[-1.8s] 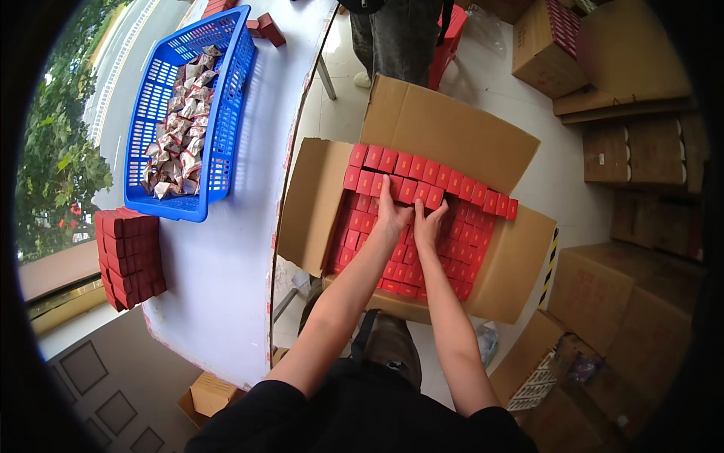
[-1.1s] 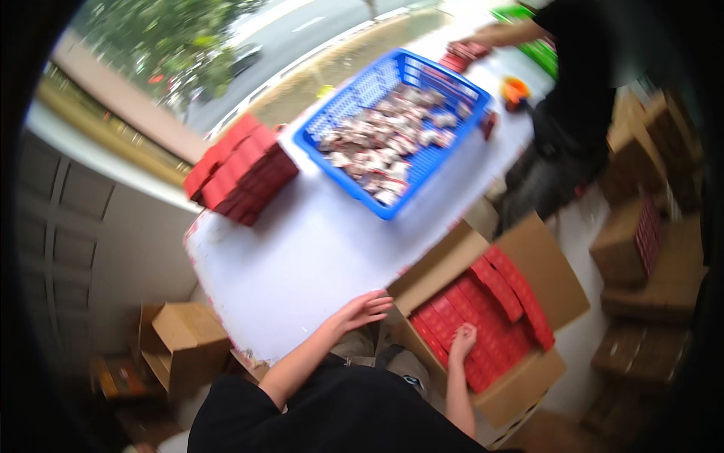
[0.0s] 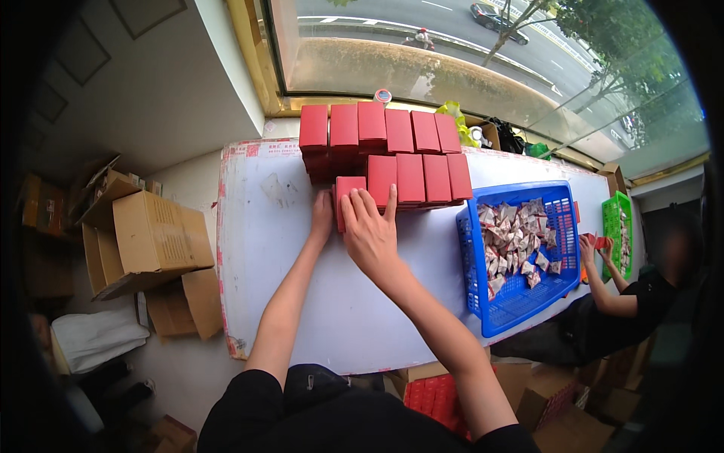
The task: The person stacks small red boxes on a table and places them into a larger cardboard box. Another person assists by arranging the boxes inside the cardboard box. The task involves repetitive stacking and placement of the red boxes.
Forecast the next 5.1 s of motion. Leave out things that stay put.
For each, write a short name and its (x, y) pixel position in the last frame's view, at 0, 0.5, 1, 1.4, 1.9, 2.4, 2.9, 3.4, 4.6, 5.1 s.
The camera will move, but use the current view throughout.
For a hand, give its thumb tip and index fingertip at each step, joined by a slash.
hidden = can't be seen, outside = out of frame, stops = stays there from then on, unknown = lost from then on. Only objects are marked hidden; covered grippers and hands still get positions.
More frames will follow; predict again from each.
row of small red boxes: (351, 202) (392, 309) (402, 321) (392, 325) (396, 340) (396, 336) (439, 414) (433, 413) (454, 405) (458, 404)
left hand: (326, 195)/(333, 194) (359, 280)/(365, 276) (351, 293)/(352, 285) (341, 303)/(336, 290) (368, 334)/(352, 310) (366, 321)/(350, 303) (421, 399)/(427, 376) (420, 398)/(426, 377) (449, 383)/(433, 373) (442, 376)/(433, 371)
right hand: (355, 221)/(351, 195) (384, 326)/(398, 306) (400, 336)/(430, 320) (395, 347)/(422, 327) (395, 347)/(416, 334) (391, 339)/(415, 335) (425, 413)/(435, 419) (423, 413)/(429, 419) (443, 409)/(440, 417) (448, 415)/(440, 416)

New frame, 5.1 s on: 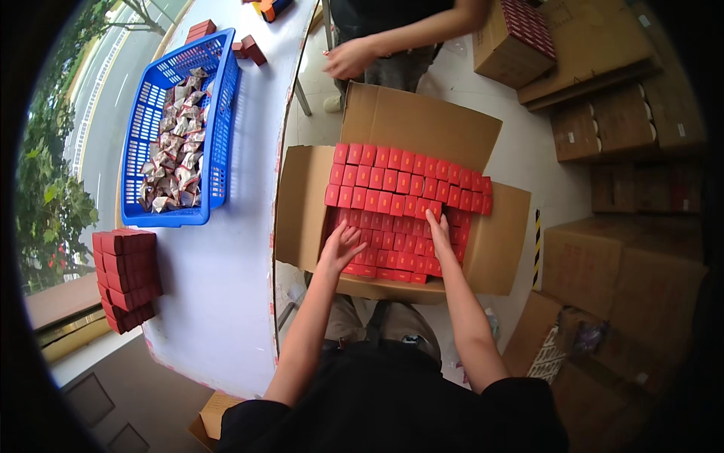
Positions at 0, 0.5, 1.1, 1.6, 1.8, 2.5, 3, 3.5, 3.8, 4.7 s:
row of small red boxes: (129, 298) (129, 298) (129, 298) (129, 298) (129, 298) (140, 299) (195, 305) (213, 292) (214, 287) (219, 284)
left hand: (341, 222)/(346, 222) (279, 292)/(285, 284) (304, 292)/(310, 284) (240, 335)/(244, 327) (199, 323)/(203, 315) (162, 293)/(165, 283) (211, 296)/(212, 291) (227, 303)/(221, 304) (240, 305)/(202, 289) (245, 303)/(214, 279)
right hand: (428, 210)/(441, 211) (480, 184)/(478, 180) (483, 185)/(476, 185) (286, 235)/(284, 231) (171, 311)/(157, 303) (150, 306)/(133, 306) (223, 316)/(194, 309) (251, 288)/(236, 257) (257, 283)/(241, 247) (259, 278)/(243, 246)

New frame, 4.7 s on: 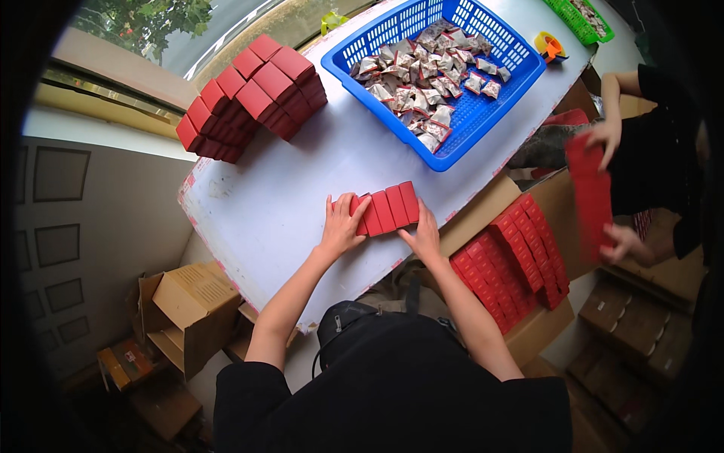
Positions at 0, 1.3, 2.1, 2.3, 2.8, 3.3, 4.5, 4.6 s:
row of small red boxes: (385, 211) (395, 234) (483, 312) (482, 309) (489, 297) (512, 311) (516, 289) (516, 289)
left hand: (366, 237)/(368, 197) (384, 243)/(352, 218) (472, 312)/(471, 275) (470, 310)/(466, 273) (480, 293)/(467, 266) (500, 300)/(501, 279) (458, 280)/(457, 275) (449, 276)/(448, 271)
right hand: (402, 231)/(422, 198) (407, 245)/(434, 235) (481, 320)/(495, 321) (482, 318)/(496, 318) (492, 307)/(506, 308) (511, 321)/(515, 322) (527, 311)/(522, 307) (527, 312)/(522, 308)

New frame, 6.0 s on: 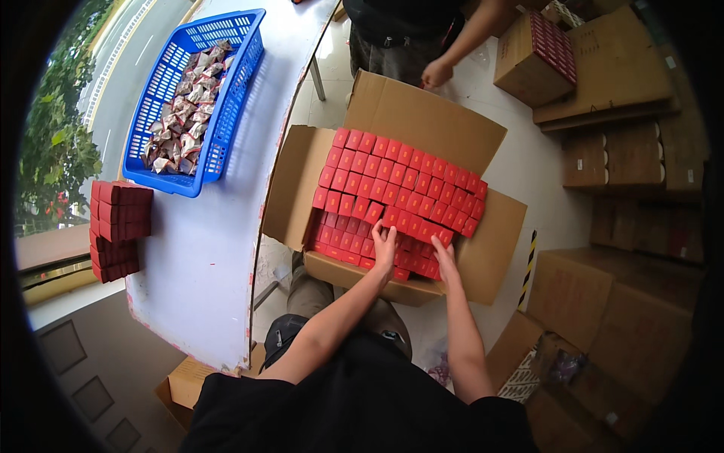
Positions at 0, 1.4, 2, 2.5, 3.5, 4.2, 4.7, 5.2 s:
row of small red boxes: (417, 228) (410, 222) (397, 219) (397, 219) (397, 219) (397, 219) (397, 219) hidden
small red box: hidden hidden (453, 277) (469, 232) (469, 225) stops
small red box: hidden hidden hidden hidden (434, 233) (518, 245) (498, 192) (499, 191)
left hand: (392, 226)/(383, 221) (324, 192)/(339, 197) (463, 243)/(476, 230) (447, 229)/(460, 215) (441, 229)/(469, 215) (461, 216)/(466, 205) (454, 217)/(463, 202) (450, 216)/(466, 199)
right hand: (435, 238)/(440, 232) (433, 231)/(436, 228) (447, 279)/(451, 278) (462, 235)/(471, 235) (411, 233)/(427, 230) (497, 253)/(506, 249) (487, 191)/(491, 187) (482, 194)/(491, 184)

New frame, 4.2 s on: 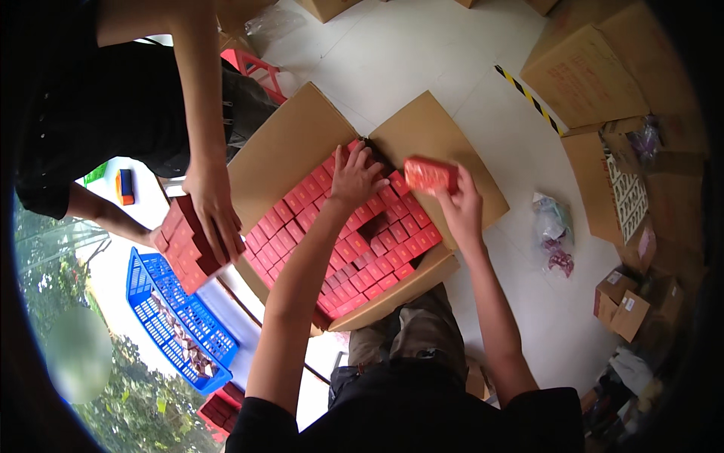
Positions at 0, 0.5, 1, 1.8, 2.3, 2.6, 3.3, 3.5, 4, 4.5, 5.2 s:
small red box: (430, 176) (373, 133) (366, 139) (361, 160) (347, 153) (347, 153) (347, 153) (347, 153) hidden hidden hidden
small red box: hidden hidden hidden hidden hidden hidden (385, 233) (409, 248) (384, 116) (363, 140) (354, 150)
left hand: (386, 181)/(380, 166) (382, 189)/(375, 167) (378, 192)/(373, 162) (353, 169)/(348, 142) (362, 208)/(350, 183) (384, 306)/(378, 281) (376, 370)/(370, 352) (394, 350)/(389, 330) (363, 162)/(354, 144) (352, 160)/(344, 150) (346, 170)/(337, 147)
right hand: (438, 186)/(448, 164) (380, 132)/(381, 122) (375, 144)/(372, 124) (365, 173)/(369, 140) unknown

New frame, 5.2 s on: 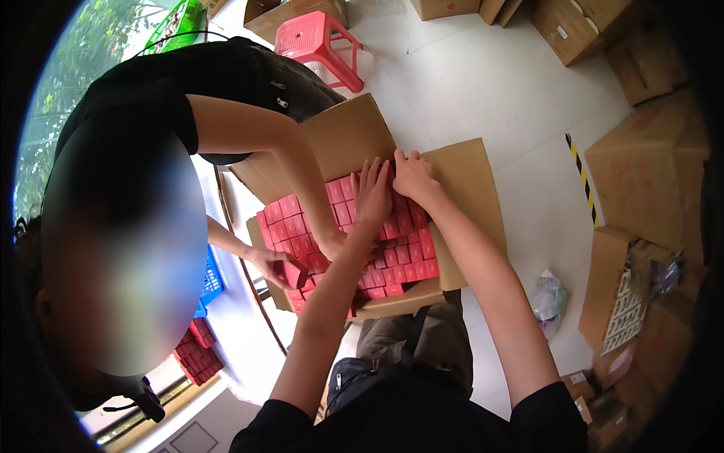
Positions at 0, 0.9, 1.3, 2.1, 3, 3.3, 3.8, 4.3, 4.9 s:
left hand: (384, 185)/(384, 162) (399, 186)/(378, 163) (403, 183)/(391, 158) (410, 187)/(395, 159) (428, 232)/(418, 200) (389, 359)/(379, 340) (380, 383)/(372, 370) (371, 381)/(365, 369) (268, 363)/(266, 355)
right hand: (400, 176)/(403, 155) (411, 177)/(408, 160) (411, 169)/(412, 158) (432, 202)/(436, 190) (485, 253)/(496, 236) (411, 219)/(400, 191) (400, 203)/(375, 155) (431, 256)/(428, 242) (284, 339)/(280, 332)

